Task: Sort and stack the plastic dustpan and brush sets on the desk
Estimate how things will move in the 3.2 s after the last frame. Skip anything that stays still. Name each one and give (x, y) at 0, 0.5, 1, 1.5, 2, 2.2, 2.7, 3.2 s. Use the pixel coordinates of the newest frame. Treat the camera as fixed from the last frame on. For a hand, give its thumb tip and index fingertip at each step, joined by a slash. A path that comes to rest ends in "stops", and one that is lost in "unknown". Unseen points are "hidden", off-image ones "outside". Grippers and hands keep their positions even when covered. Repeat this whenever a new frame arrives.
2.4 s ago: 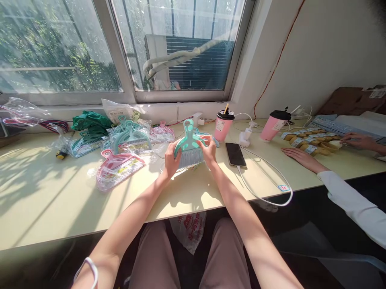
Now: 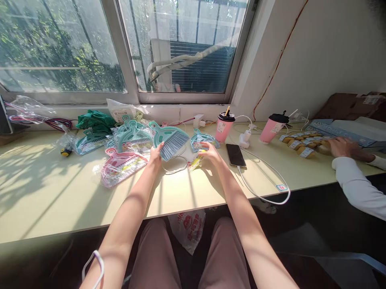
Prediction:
mint green dustpan: (169, 140) (187, 140) (189, 144) (192, 146) (191, 146) (191, 146) stops
mint green hand brush: (170, 142) (187, 141) (189, 144) (192, 146) (191, 146) (191, 146) stops
colorful label card: (197, 162) (194, 149) stops
left hand: (166, 141)/(162, 143) (183, 145)/(184, 143) unknown
right hand: (198, 154)/(198, 145) (200, 140)/(203, 140) (198, 140)/(203, 142) (200, 143)/(204, 139) (200, 142)/(203, 143) (200, 143)/(203, 143) (201, 143)/(203, 142) (202, 139)/(203, 140)

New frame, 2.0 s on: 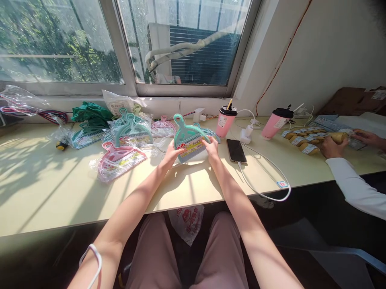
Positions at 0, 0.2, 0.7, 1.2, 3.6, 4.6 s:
mint green dustpan: (191, 140) (190, 140) (190, 141) (187, 139) (196, 137) (182, 148)
mint green hand brush: (191, 140) (190, 140) (190, 141) (187, 139) (196, 136) (182, 148)
colorful label card: (192, 146) (191, 146) (191, 146) (191, 145) (199, 141) (187, 150)
left hand: (187, 148)/(183, 141) (187, 148)/(183, 140) (187, 149)/(183, 140) (186, 147)/(182, 140) (156, 146)/(155, 141) (150, 146)/(154, 144)
right hand: (199, 137)/(203, 138) (199, 138)/(203, 138) (200, 138)/(203, 137) (202, 134)/(203, 135) (199, 141)/(201, 141) (190, 150)/(191, 146)

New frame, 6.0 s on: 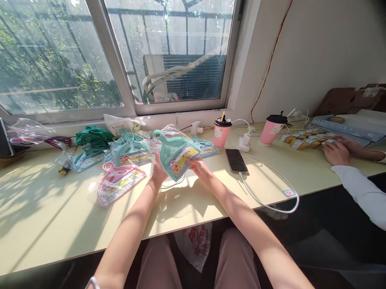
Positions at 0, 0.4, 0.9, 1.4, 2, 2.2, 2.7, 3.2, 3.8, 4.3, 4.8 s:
mint green dustpan: (177, 154) (186, 148) (186, 148) (183, 147) (186, 147) (185, 150) (187, 149) (187, 148) (188, 149) (187, 150) (169, 147)
mint green hand brush: (177, 154) (186, 148) (186, 148) (183, 147) (186, 147) (185, 150) (187, 149) (187, 148) (188, 149) (187, 150) (169, 147)
colorful label card: (183, 160) (189, 155) (190, 158) (188, 157) (191, 155) (189, 158) (192, 158) (192, 158) (193, 158) (192, 158) (174, 151)
clear plastic bag: (174, 146) (183, 146) (186, 148) (185, 147) (187, 148) (186, 152) (188, 151) (189, 151) (190, 151) (189, 152) (171, 149)
left hand: (157, 149)/(177, 149) (171, 151)/(180, 147) (184, 158)/(178, 145) (182, 155)/(174, 143) (161, 148)/(179, 148) (176, 153)/(183, 150) (186, 160)/(184, 156) (186, 161)/(185, 157) (188, 162)/(186, 158) (187, 162)/(184, 158) (165, 156)/(162, 152)
right hand: (183, 158)/(184, 157) (191, 155)/(192, 152) (198, 152)/(195, 152) (192, 151)/(192, 151) (192, 153)/(194, 151) (190, 154)/(193, 152) (191, 154)/(193, 148) (198, 150)/(196, 151) (202, 147)/(197, 150) (203, 150)/(197, 151) (196, 151)/(194, 145)

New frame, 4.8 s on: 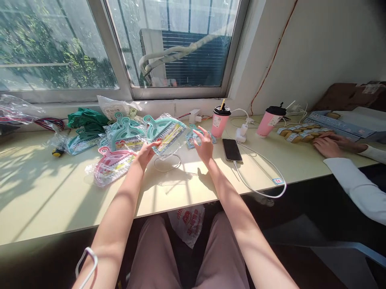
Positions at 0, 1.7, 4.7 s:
mint green dustpan: (165, 133) (176, 144) (124, 142)
mint green hand brush: (165, 133) (176, 143) (124, 142)
colorful label card: (170, 138) (176, 153) (126, 148)
clear plastic bag: (167, 136) (175, 148) (125, 145)
left hand: (161, 142)/(158, 139) (170, 150)/(168, 146) unknown
right hand: (193, 139)/(191, 132) (189, 143)/(189, 144) (200, 142)/(200, 148)

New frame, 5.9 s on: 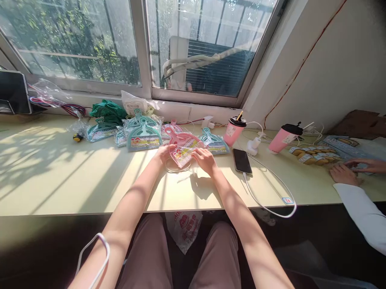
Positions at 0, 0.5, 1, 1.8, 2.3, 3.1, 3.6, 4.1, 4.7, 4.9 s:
pink dustpan: (184, 148) (184, 145) (189, 148) (192, 142) (198, 140) (191, 149) (213, 138) (190, 143) (185, 138) (184, 138)
pink hand brush: (184, 147) (184, 145) (189, 147) (192, 141) (198, 139) (191, 148) (213, 136) (189, 141) (185, 140) (185, 138)
colorful label card: (184, 154) (186, 151) (191, 154) (196, 150) (202, 146) (199, 153) (216, 143) (203, 156) (203, 159) (204, 162)
clear plastic bag: (183, 150) (183, 149) (188, 151) (191, 143) (193, 141) (179, 147) (140, 131) (149, 161) stops
right hand: (193, 154)/(191, 157) (196, 149)/(195, 155) (197, 152)/(200, 154) (197, 149)/(200, 151) (204, 144)/(210, 151) (200, 150)/(202, 152) (219, 138)/(223, 147) (203, 151)/(207, 147) (202, 153)/(207, 148) (202, 151)/(206, 151)

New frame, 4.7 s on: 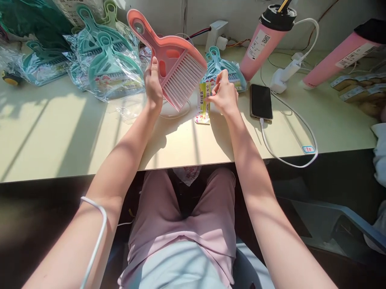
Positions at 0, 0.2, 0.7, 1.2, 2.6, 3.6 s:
pink dustpan: (176, 68) (174, 68) (195, 81) (201, 95) (185, 109) (170, 73)
pink hand brush: (176, 71) (176, 69) (193, 83) (203, 94) (223, 105) (218, 85)
colorful label card: (204, 103) (206, 107) (207, 119) hidden hidden hidden
left hand: (154, 50)/(164, 57) (148, 49)/(160, 59) (185, 66)/(187, 78) (194, 68)/(195, 87) (180, 82)/(175, 88) (149, 46)/(157, 58)
right hand: (203, 94)/(211, 85) (203, 91)/(208, 90) (201, 75)/(200, 76) (217, 64)/(211, 86) (228, 79)/(231, 88) (232, 53)/(227, 64)

